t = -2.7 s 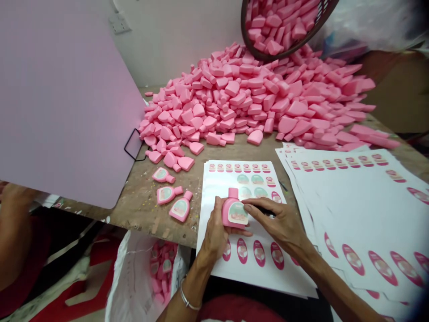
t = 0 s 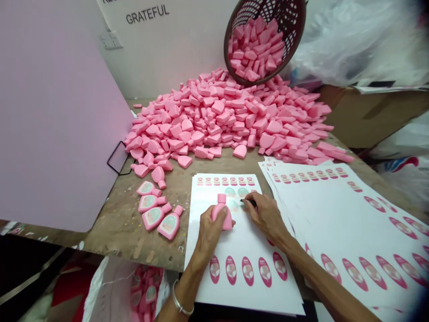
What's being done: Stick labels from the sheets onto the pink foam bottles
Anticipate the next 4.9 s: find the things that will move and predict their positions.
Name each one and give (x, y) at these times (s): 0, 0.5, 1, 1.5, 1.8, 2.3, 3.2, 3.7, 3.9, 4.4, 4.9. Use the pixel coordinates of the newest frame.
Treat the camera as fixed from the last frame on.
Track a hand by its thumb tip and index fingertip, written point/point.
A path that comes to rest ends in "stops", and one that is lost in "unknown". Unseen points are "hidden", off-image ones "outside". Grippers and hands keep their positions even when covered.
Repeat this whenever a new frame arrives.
black tweezers: (249, 201) (245, 206) (247, 203) (245, 203) (245, 201) (245, 202) (245, 202) (257, 202) (246, 207) (239, 209) (238, 208)
pale green label sticker: (233, 203) (233, 203) (233, 203) (233, 203) (233, 203) (235, 204) (234, 204) (238, 204) (227, 211) (222, 214) (222, 214)
left hand: (227, 205)/(227, 211) (231, 202)/(230, 203) (229, 202)/(230, 205) (229, 203)/(230, 203) (228, 202)/(230, 203) (228, 201)/(230, 202) (224, 200)/(228, 203) (206, 199)/(223, 202) (208, 200)/(226, 203) (207, 200)/(226, 202) (211, 201)/(227, 202)
right hand: (246, 200)/(247, 202) (241, 204)/(242, 208) (243, 201)/(243, 206) (242, 201)/(242, 204) (242, 200)/(242, 202) (239, 201)/(242, 202) (237, 201)/(242, 203) (242, 197)/(241, 194) (234, 207)/(231, 204) (230, 208)/(226, 205) (228, 207)/(225, 204)

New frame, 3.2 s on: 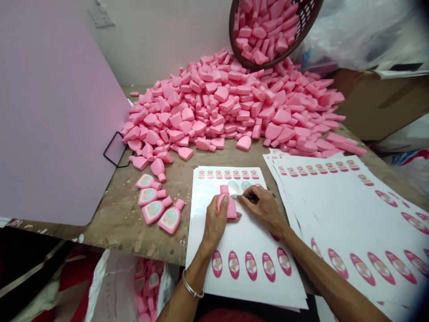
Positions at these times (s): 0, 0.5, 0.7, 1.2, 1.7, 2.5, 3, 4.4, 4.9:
pink foam bottle: (227, 204) (222, 205) (225, 207) (224, 207) (224, 207) (226, 218) (179, 207) (168, 214) (168, 214)
pink foam bottle: (158, 167) (158, 167) (158, 167) (158, 167) (158, 167) (158, 167) (158, 167) (223, 191) (224, 191)
black tweezers: (249, 197) (262, 198) (250, 203) (244, 205) (242, 204) (236, 190) (166, 173) (244, 184) (247, 185)
pale green label sticker: (236, 199) (242, 200) (230, 208) (225, 211) (224, 210) (226, 222) hidden (167, 215) (167, 215)
left hand: (227, 195)/(231, 198) (208, 195)/(225, 197) (210, 196)/(229, 198) (209, 196)/(228, 197) (213, 197)/(230, 198) unknown
right hand: (240, 196)/(245, 198) (247, 192)/(245, 189) (238, 203)/(234, 199) (233, 204)/(229, 201) (232, 203)/(228, 200) (218, 201)/(225, 182) (157, 177)/(166, 178) (244, 183)/(243, 185) (243, 184)/(243, 187)

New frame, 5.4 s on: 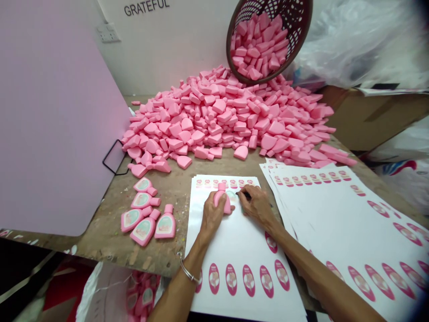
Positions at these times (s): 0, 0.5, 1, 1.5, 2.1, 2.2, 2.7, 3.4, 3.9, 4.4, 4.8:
pink foam bottle: (222, 200) (222, 201) (222, 200) (222, 200) (222, 200) (222, 200) (221, 200) (219, 201) (217, 200) (216, 205) (190, 206)
black tweezers: (244, 194) (243, 194) (241, 194) (243, 192) (243, 191) (246, 192) (250, 193) (240, 198) (237, 197) (228, 193) (213, 175)
pale green label sticker: (231, 194) (231, 194) (231, 194) (231, 194) (231, 194) (232, 194) (230, 197) (220, 204) (218, 203) (216, 209) (205, 210)
left hand: (228, 193)/(225, 195) (227, 192)/(226, 195) (226, 192)/(225, 195) (225, 192)/(225, 195) (225, 192)/(225, 194) (225, 192)/(225, 194) (211, 190)/(226, 195) (205, 189)/(226, 194) (225, 202)/(225, 194) (229, 222)/(224, 203) (185, 208)/(187, 209)
right hand: (241, 193)/(242, 197) (240, 193)/(241, 196) (238, 192)/(239, 195) (239, 190)/(240, 193) (235, 192)/(240, 193) (235, 192)/(241, 193) (238, 192)/(234, 190) (228, 198)/(225, 195) (226, 197)/(222, 195) (214, 201)/(218, 182) (201, 179)/(206, 172)

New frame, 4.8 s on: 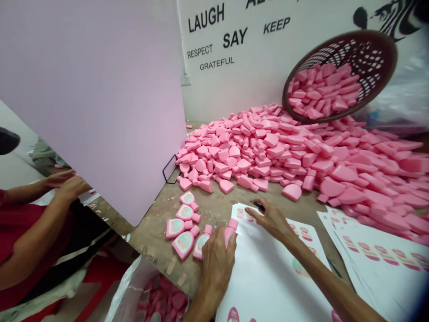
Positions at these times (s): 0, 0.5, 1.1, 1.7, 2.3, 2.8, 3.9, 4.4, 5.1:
pink foam bottle: (231, 233) (219, 224) (215, 233) stops
pink foam bottle: (227, 186) (230, 194) (258, 255) (295, 262) (294, 262) (293, 261) (297, 256) (273, 254) (274, 255)
black tweezers: (259, 207) (243, 197) (325, 272) (321, 267) (325, 268) (314, 267) (362, 213) (312, 266) (311, 269)
pale green label sticker: (249, 243) (230, 238) (214, 233) stops
pale green label sticker: (300, 267) (300, 267) (300, 267) (300, 267) (300, 267) (301, 265) (329, 216) (278, 257) (276, 259)
left hand: (230, 234)/(230, 235) (225, 222)/(224, 215) (271, 251)/(263, 253) (313, 257)/(301, 259) (308, 257)/(300, 258) (306, 255)/(299, 258) (287, 240)/(299, 252) (258, 234)/(281, 246) (258, 235)/(283, 250)
right hand: (247, 208)/(251, 202) (230, 203)/(238, 200) (318, 275)/(322, 260) (320, 267)/(317, 267) (320, 265)/(318, 268) (314, 265)/(318, 267) (349, 225)/(332, 208) (292, 258)/(283, 250) (289, 258)/(281, 253)

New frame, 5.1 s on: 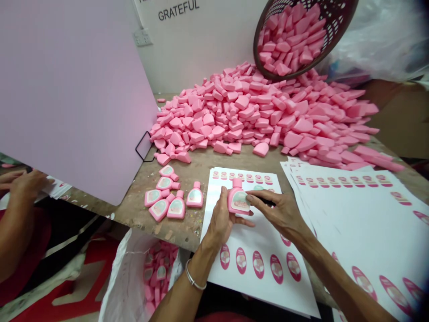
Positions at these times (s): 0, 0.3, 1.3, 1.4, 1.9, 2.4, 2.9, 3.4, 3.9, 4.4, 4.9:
pink foam bottle: (238, 198) (236, 198) (240, 203) (240, 203) (196, 212) (183, 218) stops
pink foam bottle: (183, 157) (183, 157) (183, 157) (183, 157) (183, 157) (180, 155) (223, 190) (232, 221) (254, 188) stops
black tweezers: (264, 200) (261, 199) (260, 192) (253, 191) (233, 190) (184, 156) (240, 198) (296, 232) (277, 186) (278, 189) (276, 189)
pale green label sticker: (240, 200) (238, 200) (240, 206) (239, 206) (208, 213) (183, 219) stops
left hand: (225, 186)/(246, 193) (224, 185)/(245, 192) (254, 215)/(249, 199) (256, 226)/(251, 204) (196, 213)/(196, 207) (223, 209)/(224, 199) (216, 187)/(217, 182) (241, 213)/(237, 213) (266, 181)/(260, 184) (263, 180)/(258, 184) (262, 180)/(258, 184)
right hand: (249, 197)/(244, 195) (246, 196)/(243, 195) (246, 197)/(250, 174) (237, 201)/(240, 180) (223, 190)/(231, 194) (181, 159)/(184, 155) (228, 186)/(235, 199) (286, 229)/(294, 222) (274, 185)/(273, 187) (273, 187)/(273, 191) (270, 188)/(273, 191)

